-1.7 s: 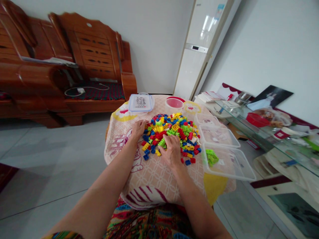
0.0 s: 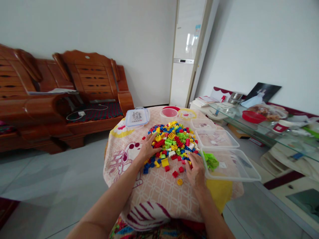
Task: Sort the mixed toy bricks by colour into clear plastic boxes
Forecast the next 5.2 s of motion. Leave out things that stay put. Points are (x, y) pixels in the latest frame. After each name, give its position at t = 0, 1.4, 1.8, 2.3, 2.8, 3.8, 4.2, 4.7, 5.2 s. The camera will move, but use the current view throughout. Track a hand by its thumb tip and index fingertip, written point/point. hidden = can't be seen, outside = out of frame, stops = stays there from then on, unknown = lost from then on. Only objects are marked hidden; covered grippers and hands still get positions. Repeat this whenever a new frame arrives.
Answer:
red toy brick: hidden (170, 147) (169, 134) (169, 114) hidden hidden hidden hidden hidden
red toy brick: (178, 141) (178, 141) (178, 141) (178, 141) (179, 140) (170, 114) hidden hidden hidden
red toy brick: hidden (188, 142) (188, 142) (188, 142) (188, 142) (188, 142) (188, 139) (183, 132) (170, 115)
left hand: (161, 148)/(157, 133) (171, 149)/(172, 145) (168, 133)/(169, 132) (167, 113)/(166, 109) (179, 143)/(180, 139) (171, 114)/(172, 110) (190, 143)/(189, 141) (180, 133)/(183, 133) (171, 115)/(170, 111)

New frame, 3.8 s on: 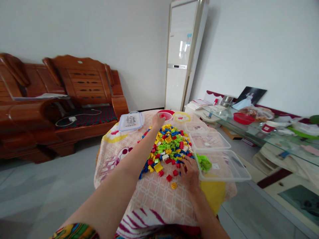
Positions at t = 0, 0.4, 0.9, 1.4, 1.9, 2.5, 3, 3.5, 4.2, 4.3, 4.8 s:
red toy brick: (181, 145) (182, 143) (177, 136) (164, 119) hidden hidden hidden hidden hidden hidden hidden
white toy brick: (186, 148) (186, 148) (186, 148) (186, 148) (186, 147) (184, 141) (180, 119) hidden hidden hidden hidden
white toy brick: hidden hidden hidden hidden hidden hidden hidden (168, 148) (169, 141) (171, 137) (175, 121)
left hand: (166, 118)/(166, 114) (184, 145)/(183, 144) (175, 137)/(177, 137) (165, 119)/(164, 114) (187, 148)/(188, 148) (184, 144)/(185, 143) (178, 123)/(180, 118) (169, 148)/(170, 150) (168, 141)/(169, 140) (171, 136)/(171, 135) (176, 124)/(176, 119)

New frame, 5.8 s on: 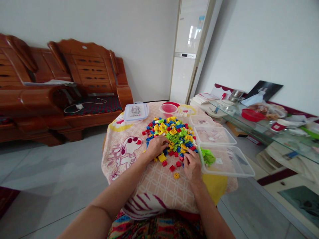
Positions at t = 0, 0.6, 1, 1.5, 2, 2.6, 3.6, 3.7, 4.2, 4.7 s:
long white toy brick: (166, 145) (165, 144) (165, 141) (164, 139) (164, 137) stops
left hand: (167, 145)/(168, 144) (166, 146)/(167, 145) (164, 143)/(167, 141) (162, 139)/(167, 137) (163, 137)/(164, 134) stops

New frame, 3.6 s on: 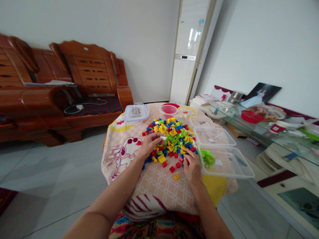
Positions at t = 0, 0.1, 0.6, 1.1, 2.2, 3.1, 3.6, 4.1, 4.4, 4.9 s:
long white toy brick: (163, 138) (163, 137) (163, 137) (164, 136) (182, 122) (181, 119) (180, 118) (179, 118) (180, 118) (186, 114)
left hand: (163, 139)/(164, 136) (163, 139)/(164, 136) (163, 139)/(164, 136) (164, 139)/(164, 135) (182, 125)/(182, 122) (182, 121)/(182, 120) (181, 121)/(182, 120) (181, 121)/(181, 120) (181, 121)/(181, 120) (185, 120)/(188, 115)

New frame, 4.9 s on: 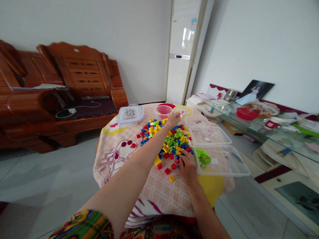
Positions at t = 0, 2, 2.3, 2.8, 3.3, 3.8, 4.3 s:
small white toy brick: hidden hidden hidden hidden (158, 133) (164, 125) (173, 116)
left hand: (181, 120)/(183, 115) (182, 114)/(181, 111) (174, 118)/(173, 116) (159, 134)/(160, 134) (158, 135)/(159, 136) (166, 126)/(166, 128) (174, 118)/(176, 115)

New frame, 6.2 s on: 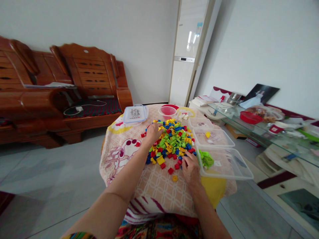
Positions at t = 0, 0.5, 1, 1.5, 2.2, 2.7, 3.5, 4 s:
yellow toy brick: (160, 129) (159, 130) (176, 131) (202, 138) (206, 138) stops
left hand: (162, 130)/(163, 126) (158, 132)/(160, 128) (177, 132)/(178, 130) (198, 137)/(201, 135) (176, 128)/(177, 128) (176, 128)/(178, 127) (183, 130)/(184, 129) (186, 138)/(184, 138)

